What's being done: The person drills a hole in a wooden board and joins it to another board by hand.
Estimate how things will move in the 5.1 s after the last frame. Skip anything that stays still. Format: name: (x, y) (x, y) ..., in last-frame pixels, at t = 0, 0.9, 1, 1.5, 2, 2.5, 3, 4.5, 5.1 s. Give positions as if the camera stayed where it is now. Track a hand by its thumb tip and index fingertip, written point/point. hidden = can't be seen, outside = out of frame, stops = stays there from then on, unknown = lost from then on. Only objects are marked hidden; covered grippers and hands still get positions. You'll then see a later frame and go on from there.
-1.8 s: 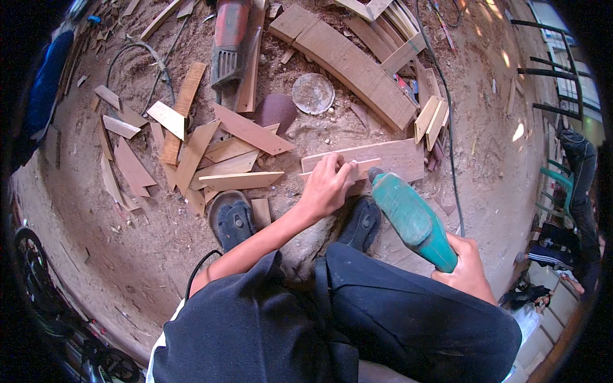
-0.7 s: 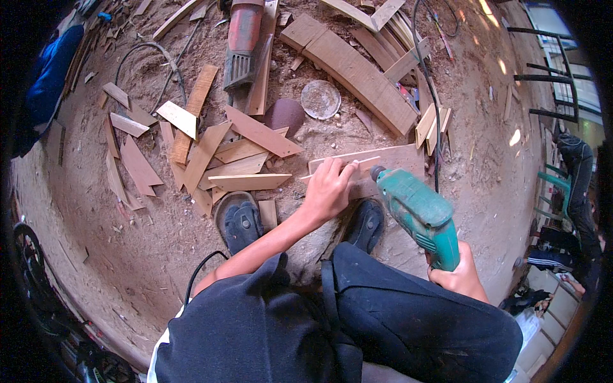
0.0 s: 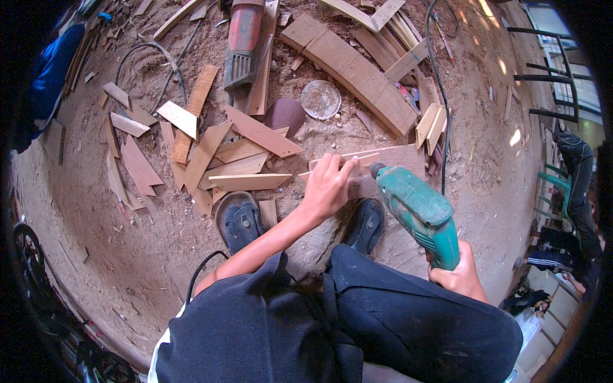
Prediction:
pinkish mitered wood strip: (360, 159) (359, 161) (359, 160) (343, 160) (339, 157) (348, 160) (357, 159) stops
left hand: (349, 180)/(355, 160) (348, 181)/(354, 161) (348, 181)/(354, 162) (339, 176)/(338, 155) (335, 171)/(333, 148) (346, 177)/(341, 154) (349, 178)/(350, 154) stops

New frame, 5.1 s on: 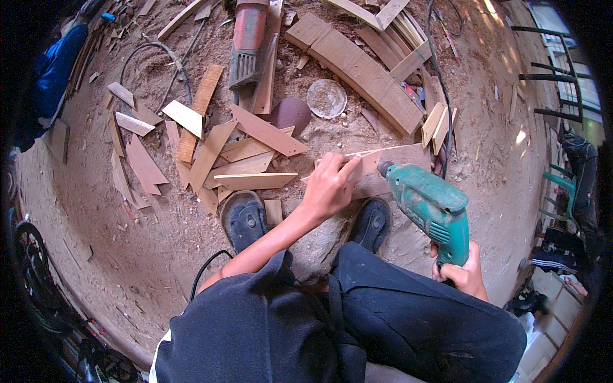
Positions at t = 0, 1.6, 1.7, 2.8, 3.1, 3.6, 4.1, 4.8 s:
green electric drill: (430, 203) (433, 195) (433, 192) (436, 181) (430, 178) (576, 240) (555, 226) (532, 185)
pinkish mitered wood strip: (362, 159) (219, 169) (209, 171) (228, 157) stops
left hand: (351, 179)/(359, 156) (201, 163)/(219, 156) (191, 166)/(208, 159) (233, 187)/(235, 185) (248, 192)/(250, 193) (242, 191)/(244, 194) (244, 187)/(245, 191) (239, 193)/(240, 196)
right hand: (439, 269)/(437, 251) (435, 261)/(428, 220) (430, 256)/(423, 215) (402, 225)/(400, 182) (399, 225)/(399, 182) (512, 283)/(555, 232) (507, 263)/(542, 204) (497, 199)/(518, 177)

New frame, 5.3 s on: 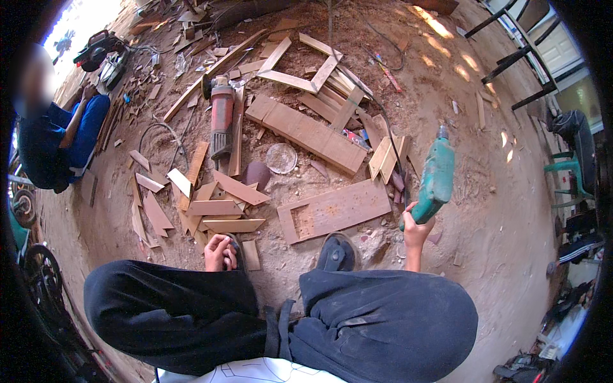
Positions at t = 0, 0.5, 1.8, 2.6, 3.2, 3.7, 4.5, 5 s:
green electric drill: (436, 178) (365, 189) (356, 197) (354, 202) stops
pinkish mitered wood strip: (215, 208) (215, 208) (215, 208) (218, 205) (239, 218) (279, 237) (283, 226) (313, 134)
left hand: (226, 237)/(228, 241) (225, 238)/(228, 241) (232, 238)/(234, 242) (204, 216)/(193, 203) (219, 225)/(220, 217) (254, 239)/(255, 237) (237, 227)/(244, 224) (237, 228)/(245, 229)
right hand: (406, 211)/(410, 209) (377, 215)/(386, 201) (389, 217)/(384, 196) (318, 244)/(312, 234) (268, 233)/(261, 206) (302, 240)/(303, 234) (304, 227)/(305, 228) (336, 143)/(335, 144)

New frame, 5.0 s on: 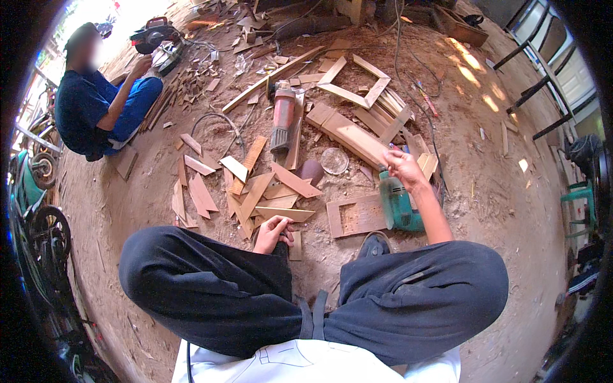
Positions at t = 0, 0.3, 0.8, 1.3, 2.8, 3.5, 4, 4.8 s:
pinkish mitered wood strip: (366, 144) (393, 128) stops
tan mitered wood strip: (285, 214) (285, 214) (285, 214) (285, 214) (277, 209) (287, 222) (291, 182) (322, 175)
light brown mitered wood strip: (254, 196) (254, 196) (254, 196) (254, 196) (254, 196) (254, 196) (254, 197) (285, 192)
left hand: (286, 220)/(292, 222) (286, 220)/(291, 223) (284, 220)/(290, 223) (285, 222)/(290, 223) (266, 224)/(263, 223) (268, 221)/(269, 224) (250, 223)/(244, 216) (288, 225)/(287, 208)
right hand: (385, 153)/(384, 154) (382, 174)/(377, 162) (355, 232)/(351, 239) (333, 263)/(337, 259) (293, 223)/(289, 202) (301, 232)/(301, 225) (307, 195)/(312, 177) (343, 182)/(336, 165)

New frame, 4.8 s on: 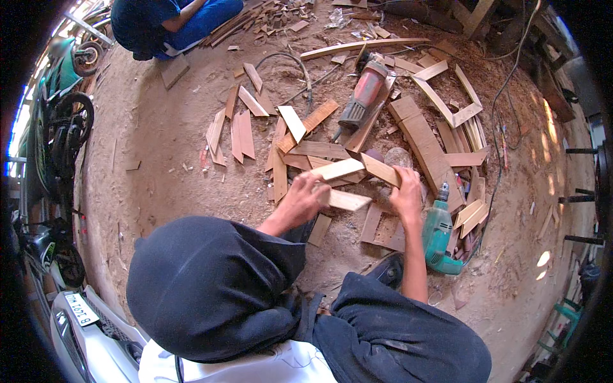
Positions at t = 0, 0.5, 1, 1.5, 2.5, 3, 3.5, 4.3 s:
tan mitered wood strip: (381, 170) (401, 181) (386, 174) stops
light brown mitered wood strip: (336, 170) (352, 177) (344, 180) (326, 195) (356, 197) stops
brown mitered wood strip: (280, 177) (280, 177) (280, 177) (280, 177) (279, 170) (237, 136) (257, 140) (310, 159)
pale mitered wood strip: (318, 182) (318, 182) (318, 182) (318, 182) (318, 182) (318, 182) (309, 183) (327, 170)
left hand: (322, 204)/(331, 187) (343, 208)/(343, 192) (325, 197)/(323, 179) (307, 182)/(306, 178) (285, 181)/(273, 180) (230, 152)/(230, 148) (237, 150)/(235, 147) (285, 168)/(290, 168)
right hand: (397, 186)/(398, 167) (365, 219)/(361, 202) (398, 195)/(409, 171) (394, 191)/(403, 173) (348, 197)/(348, 178) (328, 187)/(319, 174) (329, 186)/(322, 175) (335, 171)/(335, 165)

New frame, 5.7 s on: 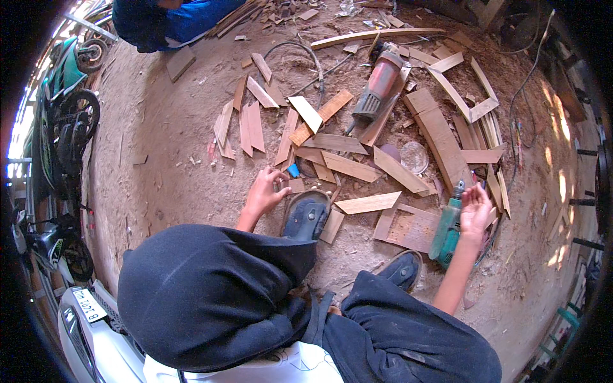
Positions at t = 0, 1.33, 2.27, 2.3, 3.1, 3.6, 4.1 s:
short pale mitered wood strip: (324, 172) (336, 191) (480, 180) (489, 179) (508, 189) stops
dull brown mitered wood strip: (310, 155) (310, 155) (310, 155) (310, 155) (323, 161) (319, 163) (333, 183)
tan mitered strip with holes: (350, 167) (350, 167) (350, 167) (350, 167) (350, 167) (358, 169) (365, 174)
left hand: (290, 189)/(285, 181) (344, 212)/(347, 211) (299, 173)/(303, 170) (297, 172)/(301, 170) (312, 157)/(292, 148) (308, 163)/(296, 150) (310, 170)/(306, 164)
right hand: (479, 185)/(477, 183) (352, 210)/(350, 199) (486, 209)/(483, 207) (493, 210)/(490, 208) (433, 201)/(437, 193) (378, 185)/(380, 175) (371, 199)/(371, 184)

